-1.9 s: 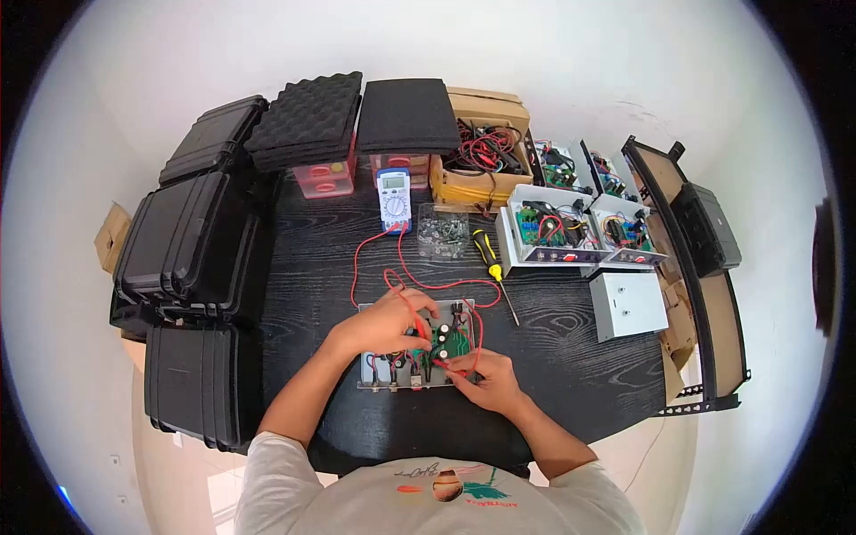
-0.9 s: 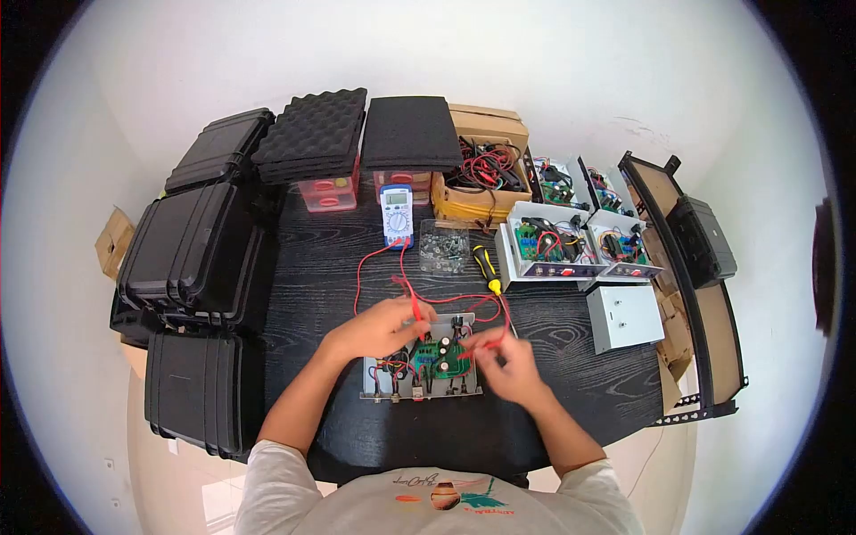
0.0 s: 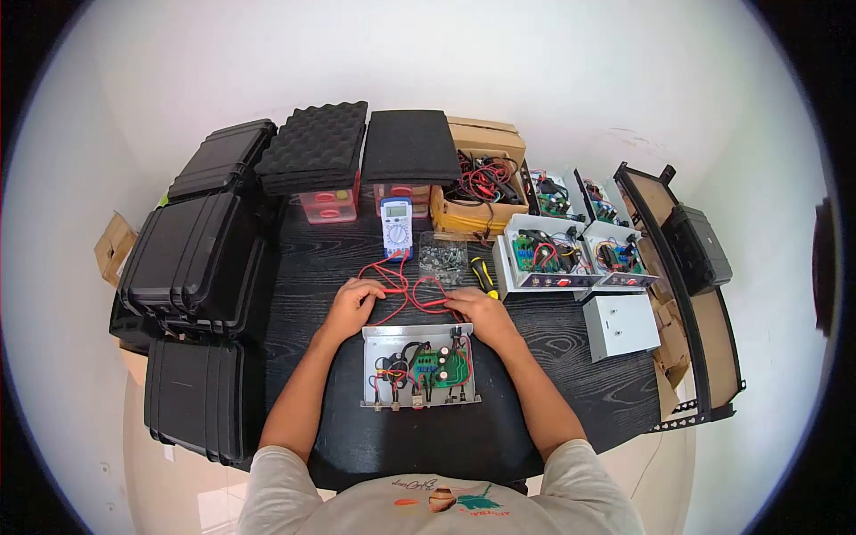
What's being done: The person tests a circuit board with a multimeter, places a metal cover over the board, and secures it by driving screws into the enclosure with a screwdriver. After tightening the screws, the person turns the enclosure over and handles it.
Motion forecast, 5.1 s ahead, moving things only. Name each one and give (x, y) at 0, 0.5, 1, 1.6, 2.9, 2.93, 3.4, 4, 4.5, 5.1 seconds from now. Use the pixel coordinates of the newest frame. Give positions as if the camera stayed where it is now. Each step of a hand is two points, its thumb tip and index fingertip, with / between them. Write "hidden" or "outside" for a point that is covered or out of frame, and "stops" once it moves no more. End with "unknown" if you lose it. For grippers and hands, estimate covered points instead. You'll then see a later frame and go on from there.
light grey metal cover: (622, 326) (622, 326) (623, 326) (638, 343) (435, 338) (434, 339) (422, 341) (422, 353) (421, 356) (421, 364)
left hand: (374, 296)/(379, 296) (359, 296)/(362, 296) (368, 318)/(375, 316) (375, 326)/(382, 318) (369, 342)/(371, 321) (368, 343)/(370, 321) (366, 345)/(368, 320) (377, 365)/(369, 322) (363, 406)/(366, 318) (363, 413)/(367, 322)
right hand: (463, 312)/(448, 302) (515, 312)/(511, 302) (651, 351)/(651, 346) (646, 367)/(653, 352) (485, 337)/(490, 306) (484, 338)/(489, 306) (474, 346)/(478, 317) (463, 357)/(474, 326) (465, 358)/(472, 325) (480, 388)/(469, 323)

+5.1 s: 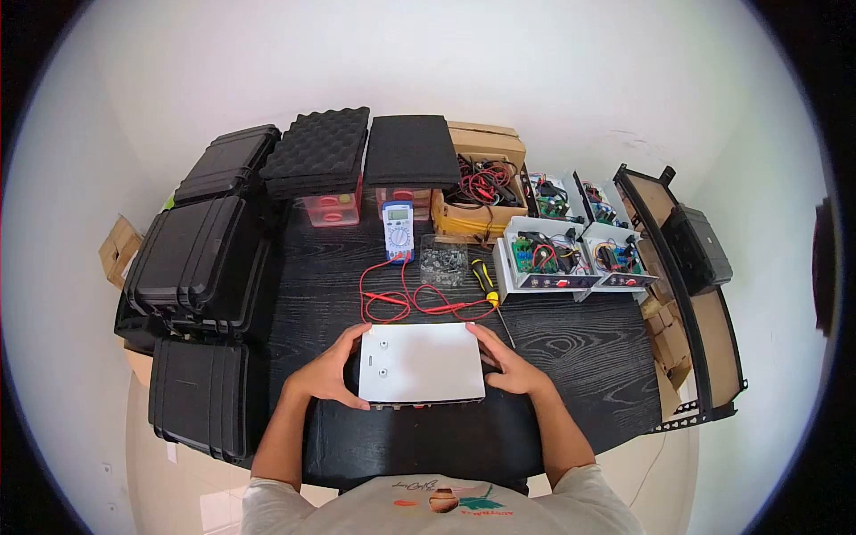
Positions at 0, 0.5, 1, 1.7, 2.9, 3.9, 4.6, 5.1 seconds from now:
metal chassis with circuit board: (421, 404) (421, 404) (421, 404) (422, 406) (438, 387) (437, 386) (440, 384) hidden
light grey metal cover: (421, 362) (422, 364) (421, 365) (422, 365) (437, 330) (437, 328) stops
small dark screw: hidden hidden hidden hidden hidden (438, 239) (439, 369) (429, 374)
left hand: (365, 411)/(369, 322) (366, 415)/(365, 320) (368, 416)/(364, 319) (383, 416)/(369, 322) (435, 397)/(410, 298) (439, 394)/(454, 320) (444, 389)/(468, 342) (447, 392)/(469, 341)
right hand: (480, 387)/(469, 324) (475, 409)/(477, 318) (477, 408)/(476, 320) (478, 407)/(478, 319) (462, 354)/(460, 317) (445, 251)/(443, 241) (452, 377)/(451, 369) (442, 387)/(439, 372)

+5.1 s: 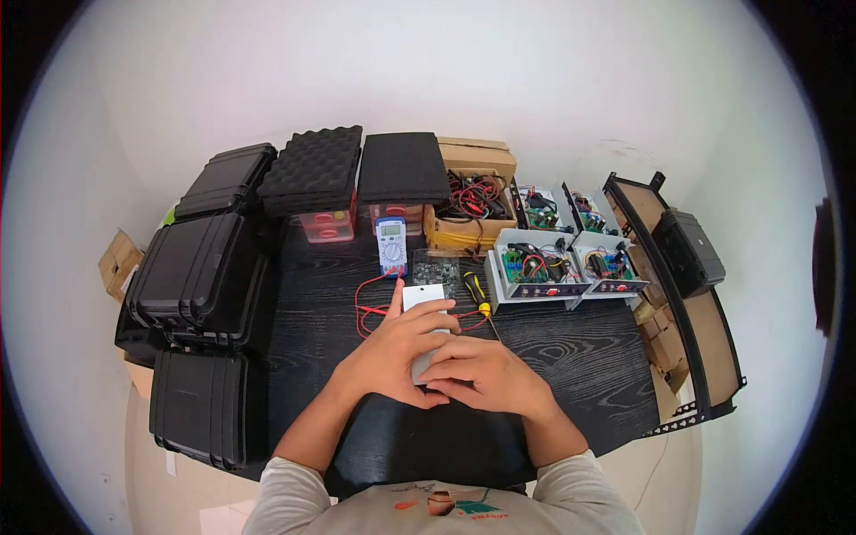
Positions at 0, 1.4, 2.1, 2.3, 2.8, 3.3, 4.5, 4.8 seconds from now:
left hand: (439, 398)/(459, 348) (413, 403)/(440, 297) (436, 385)/(462, 370) stops
right hand: (434, 392)/(430, 378) (428, 387)/(433, 375) (442, 266)/(443, 260) (438, 259)/(439, 260) (435, 261)/(436, 263) (437, 271)/(429, 267) (426, 287)/(419, 277) (423, 288)/(418, 275)

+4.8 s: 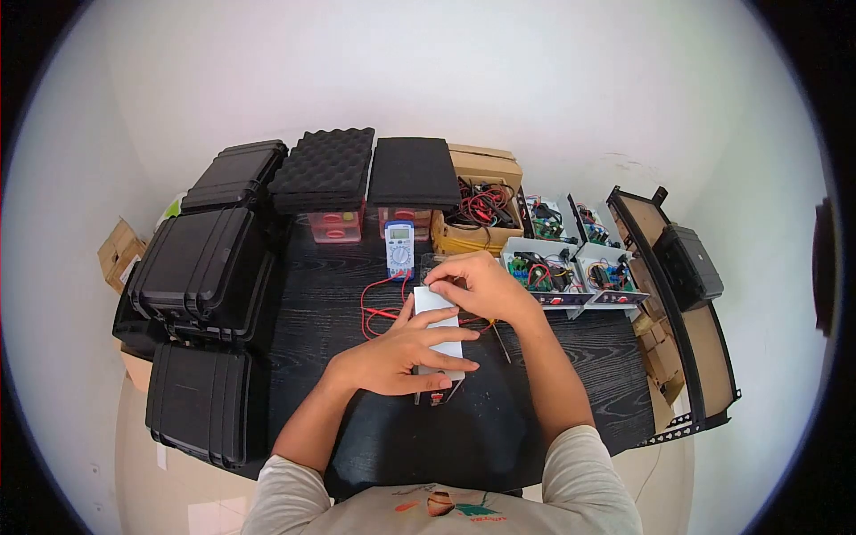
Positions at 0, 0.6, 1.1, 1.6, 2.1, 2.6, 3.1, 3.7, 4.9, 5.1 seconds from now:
light grey metal cover: (439, 334) (437, 334) (438, 334) (438, 334) (435, 333) (430, 331) (439, 362) (438, 358) stops
yellow and black screwdriver: (492, 324) (492, 324) (483, 298) (513, 266) (473, 324) (453, 329) (441, 333) (445, 321) (455, 322) (444, 322)
left hand: (449, 385)/(470, 376) (447, 384)/(472, 374) (448, 384)/(471, 375) (447, 389)/(472, 376) (448, 392)/(470, 372) (447, 394)/(458, 368) (456, 385)/(462, 356) (451, 374)/(458, 347) (458, 378)/(469, 349) (453, 383)/(467, 352)
right hand: (435, 292)/(431, 279) (437, 279)/(439, 270) (483, 314)/(486, 304) (507, 277)/(511, 257) (481, 326)/(470, 271) (449, 351)/(443, 288) (441, 347)/(425, 311) (435, 330)/(425, 289) (428, 335)/(434, 292) (440, 336)/(442, 302)

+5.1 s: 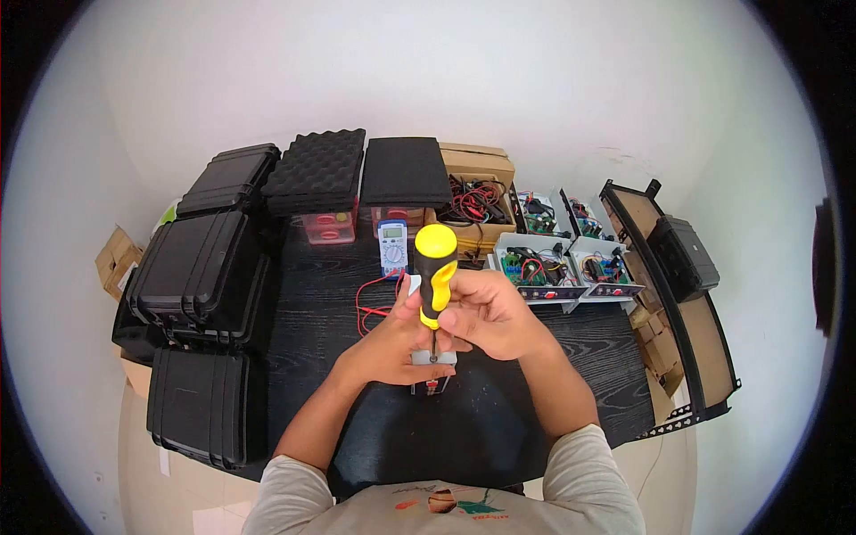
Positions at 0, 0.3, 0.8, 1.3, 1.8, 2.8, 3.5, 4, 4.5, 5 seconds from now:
light grey metal cover: (428, 353) (430, 353) (427, 322) (427, 329) (428, 329) (427, 321) stops
yellow and black screwdriver: (432, 314) (437, 314) (447, 309) (435, 312) (435, 310) (444, 315) (458, 259) (438, 212) (418, 209) (416, 208)
right hand: (429, 329)/(431, 296) (424, 336)/(424, 287) (429, 333)/(424, 275) (430, 335)/(428, 288) (433, 334)/(429, 283) (441, 336)/(430, 290) (456, 254)/(444, 235) (429, 205)/(423, 195) (408, 218)/(411, 205) (401, 224)/(406, 202)

